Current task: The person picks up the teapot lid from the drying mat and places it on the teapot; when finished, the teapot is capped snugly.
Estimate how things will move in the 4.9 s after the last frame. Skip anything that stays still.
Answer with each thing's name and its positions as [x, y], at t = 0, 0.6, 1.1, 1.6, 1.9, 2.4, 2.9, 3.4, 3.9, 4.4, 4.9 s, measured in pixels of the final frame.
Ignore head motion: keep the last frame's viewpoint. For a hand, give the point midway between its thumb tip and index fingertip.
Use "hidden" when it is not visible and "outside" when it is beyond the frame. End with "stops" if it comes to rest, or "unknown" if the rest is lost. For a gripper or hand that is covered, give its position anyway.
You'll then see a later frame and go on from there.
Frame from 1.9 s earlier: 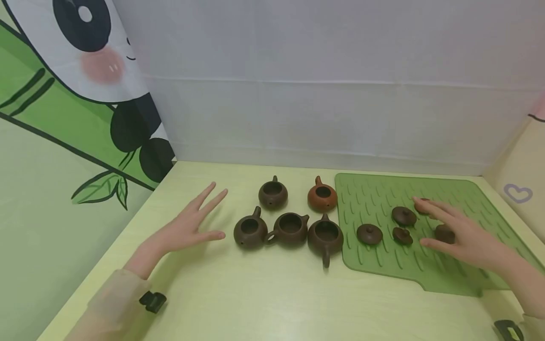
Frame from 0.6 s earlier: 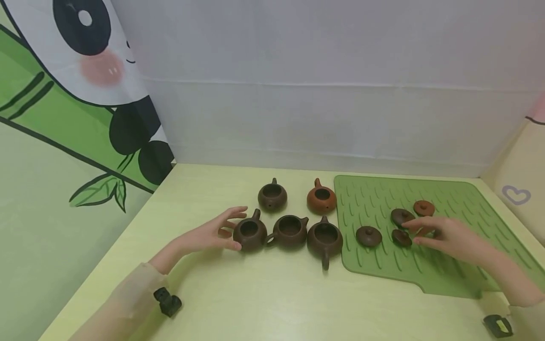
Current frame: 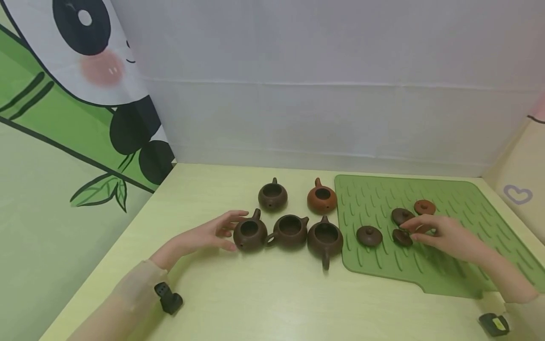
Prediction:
small dark brown teapot lid: [402, 238] [402, 238] [402, 238] [397, 232] [389, 224] [370, 216] [343, 212] [314, 212] [285, 212] [260, 216] [250, 223]
right hand: [398, 232] [398, 233] [397, 234] [393, 230] [385, 222] [365, 216] [340, 211] [312, 212] [281, 212] [256, 215] [244, 220]

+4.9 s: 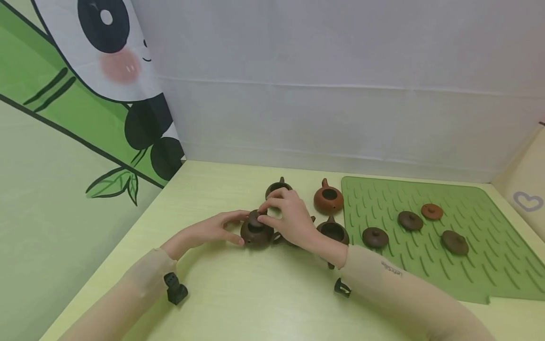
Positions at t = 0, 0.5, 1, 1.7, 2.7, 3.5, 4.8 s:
right hand: [252, 217] [249, 223] [249, 223] [248, 223] [253, 220] [296, 206] [367, 209]

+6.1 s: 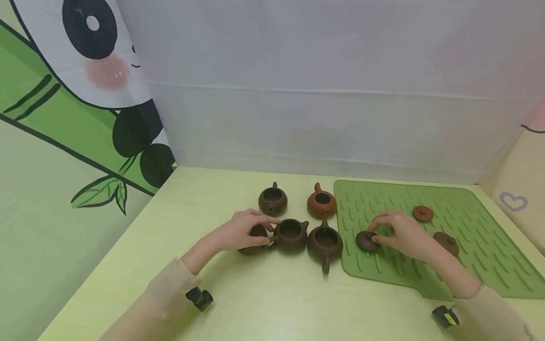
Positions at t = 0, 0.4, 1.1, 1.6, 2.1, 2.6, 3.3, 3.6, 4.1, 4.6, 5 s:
dark brown teapot lid: [368, 241] [365, 238] [350, 214] [325, 209] [301, 214] [292, 222] [289, 227] stops
right hand: [362, 237] [361, 234] [347, 211] [322, 207] [299, 213] [288, 219] [284, 226] stops

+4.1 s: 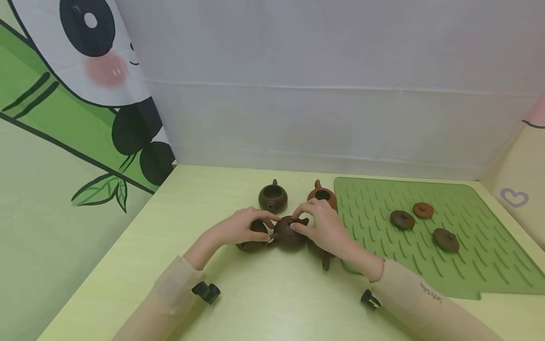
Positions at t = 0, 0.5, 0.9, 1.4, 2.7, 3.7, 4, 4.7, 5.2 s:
left hand: [268, 228] [268, 228] [268, 228] [268, 227] [307, 229] [307, 234] stops
right hand: [284, 225] [285, 225] [285, 224] [293, 217] [384, 202] [399, 210] [395, 216] [395, 215] [387, 212]

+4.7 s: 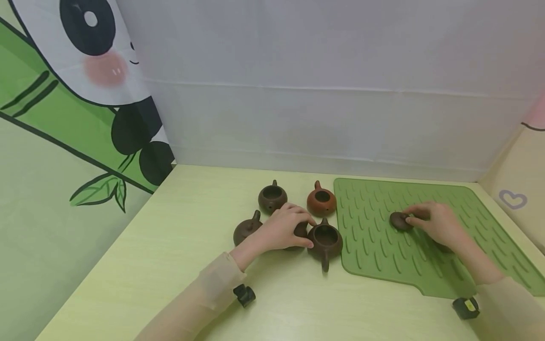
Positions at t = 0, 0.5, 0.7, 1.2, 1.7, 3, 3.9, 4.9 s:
dark brown teapot lid: [400, 221] [391, 218] [383, 216] [362, 213] [342, 222] [326, 234] stops
right hand: [395, 216] [386, 213] [379, 212] [359, 211] [338, 220] [320, 231] stops

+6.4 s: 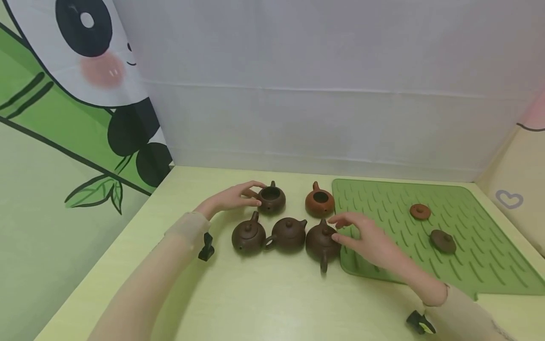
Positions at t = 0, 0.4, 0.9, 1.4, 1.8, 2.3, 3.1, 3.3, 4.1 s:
dark brown teapot lid: [442, 242] [442, 242] [442, 242] [442, 242] [442, 242] [442, 241] [421, 229] [410, 223] [369, 205]
right hand: [324, 229] [355, 221] [399, 221] [427, 226] [435, 235] [437, 238] [415, 223] [406, 219] [364, 201]

